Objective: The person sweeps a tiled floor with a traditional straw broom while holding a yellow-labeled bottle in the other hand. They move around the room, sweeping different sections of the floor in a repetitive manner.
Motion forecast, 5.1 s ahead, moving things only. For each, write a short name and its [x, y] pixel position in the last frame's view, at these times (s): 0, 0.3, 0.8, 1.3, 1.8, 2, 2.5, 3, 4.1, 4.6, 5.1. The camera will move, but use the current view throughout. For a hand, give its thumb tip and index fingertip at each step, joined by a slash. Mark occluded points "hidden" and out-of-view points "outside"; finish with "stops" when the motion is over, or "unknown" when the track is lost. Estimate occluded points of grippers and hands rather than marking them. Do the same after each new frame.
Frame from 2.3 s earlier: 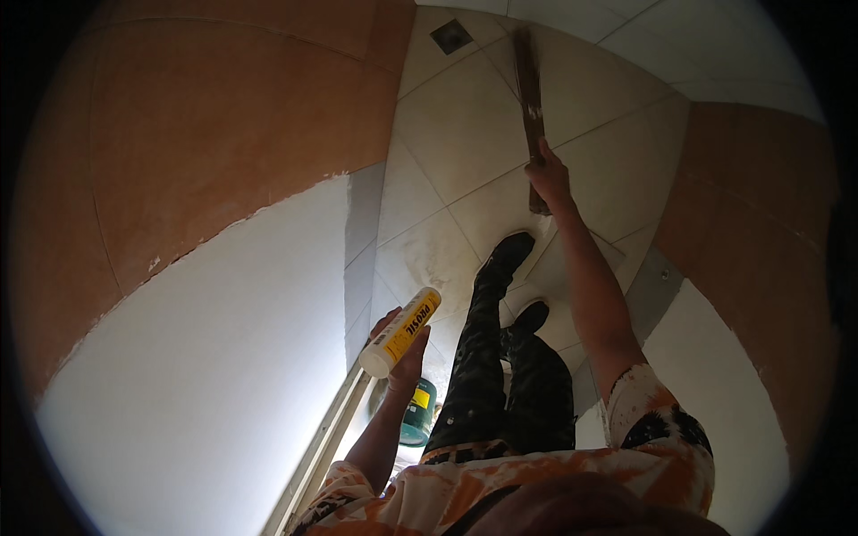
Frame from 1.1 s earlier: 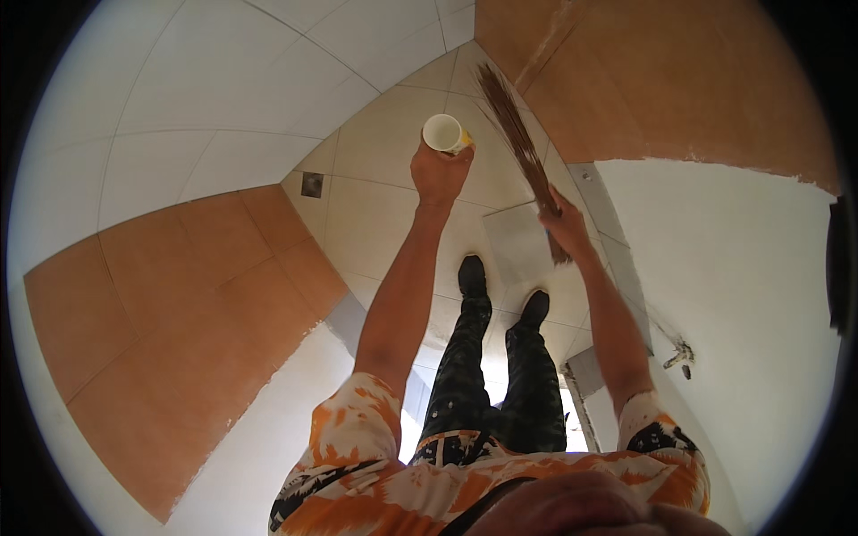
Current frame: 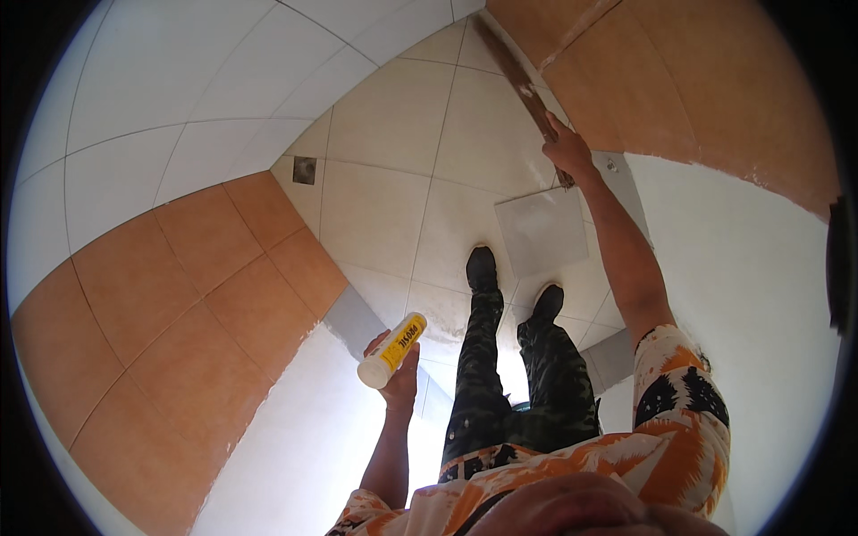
straw hand broom: [528, 96] [526, 105] [543, 141] [350, 161] [323, 181] [389, 171] [356, 178] [388, 127] [438, 172] [516, 186] [528, 205]
white tube with yellow label: [393, 348] [394, 346] [401, 344] [409, 374] [393, 391] [395, 390] [403, 396] [413, 396] [406, 389] stops
left hand: [416, 348]/[385, 336] [418, 345]/[387, 333] [427, 342]/[395, 328] [434, 371]/[401, 362] [417, 384]/[385, 380] [418, 383]/[385, 379] [428, 388]/[392, 384] [434, 384]/[402, 389] [427, 379]/[394, 380] stops
right hand: [550, 146]/[547, 110] [549, 157]/[549, 121] [542, 200]/[545, 166] [351, 186]/[359, 157] [325, 201]/[325, 172] [393, 209]/[400, 180] [380, 209]/[371, 170] [432, 145]/[406, 130] [466, 229]/[465, 190] [532, 257]/[540, 220] [523, 266]/[534, 230]

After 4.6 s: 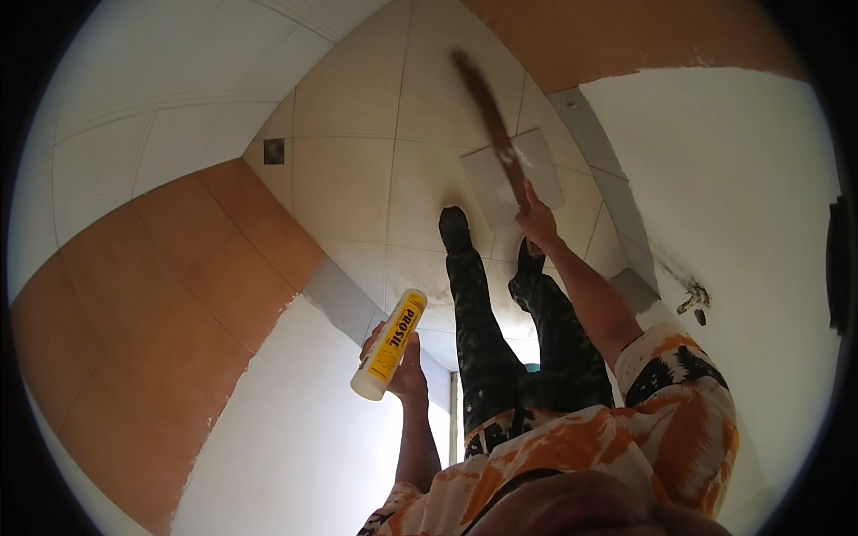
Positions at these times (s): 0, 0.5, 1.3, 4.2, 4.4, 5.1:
straw hand broom: [503, 145] [515, 163] [482, 200] [404, 133] [374, 151] [371, 13]
white tube with yellow label: [390, 343] [393, 347] [395, 354] [383, 359] stops
left hand: [414, 336]/[377, 333] [420, 339]/[380, 336] [418, 349]/[386, 341] [405, 350]/[370, 354] [400, 348]/[366, 353] [398, 346]/[368, 351]
right hand: [521, 216]/[528, 179] [512, 225]/[522, 189] [501, 257]/[508, 218] [419, 177]/[417, 146] [407, 190]/[406, 156] [354, 14]/[367, 19]

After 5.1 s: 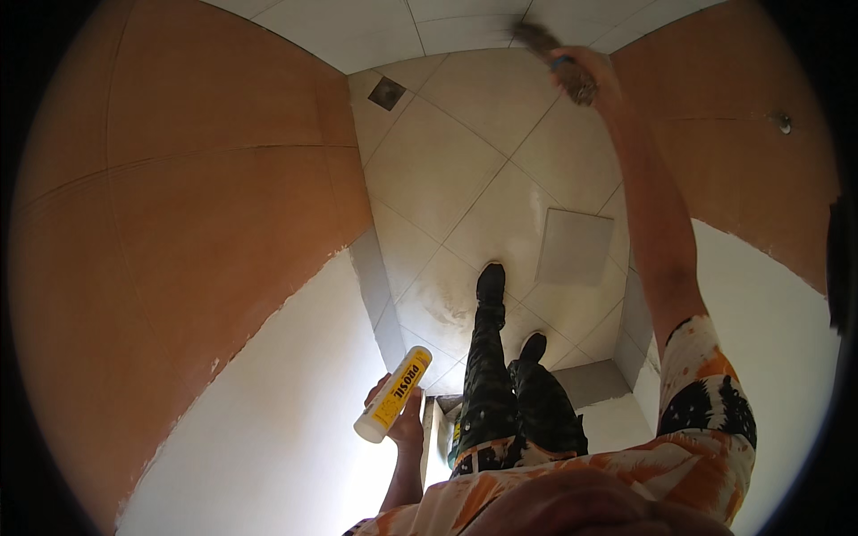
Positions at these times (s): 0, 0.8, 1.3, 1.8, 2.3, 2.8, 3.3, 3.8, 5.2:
straw hand broom: [558, 62] [427, 185] [585, 212] [618, 335] [666, 321] [647, 283] [695, 264] [669, 358] [593, 404]
white tube with yellow label: [393, 393] [395, 395] [395, 393] [475, 317] [659, 186] [712, 150] [721, 150] [715, 151] [698, 122]
left hand: [416, 391]/[384, 384] [418, 391]/[381, 388] [419, 394]/[387, 383] [502, 337]/[485, 315] [644, 210]/[646, 177] [699, 165]/[699, 140] [711, 170]/[712, 138] [707, 173]/[708, 139] [701, 142]/[696, 116]
right hand: [543, 52]/[548, 62] [444, 236]/[448, 201] [592, 285]/[603, 262] [611, 383]/[623, 356] [684, 361]/[675, 350] [684, 304]/[668, 293] [712, 282]/[709, 264] [697, 381]/[687, 380] [568, 415]/[566, 415]

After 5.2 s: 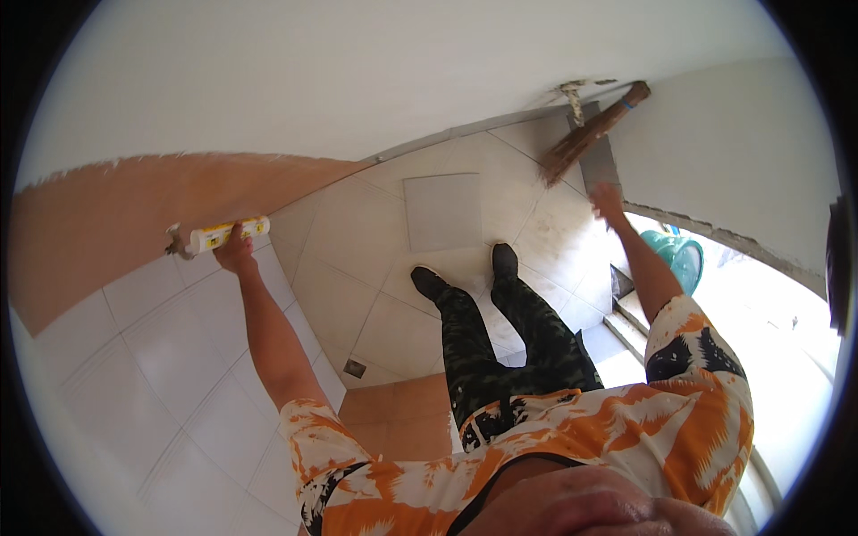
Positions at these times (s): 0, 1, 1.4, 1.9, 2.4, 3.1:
white tube with yellow label: [228, 234] [236, 209] [242, 201] [238, 196] [244, 204] [247, 205]
left hand: [239, 220]/[227, 233] [257, 216]/[240, 222] [261, 211]/[246, 215] [256, 206]/[241, 210] [262, 215]/[248, 217] [266, 216]/[250, 220]
right hand: [590, 193]/[594, 189] [198, 200]/[200, 188] [202, 182]/[201, 173] [199, 174]/[202, 168] [196, 183]/[197, 172] [192, 195]/[195, 186]

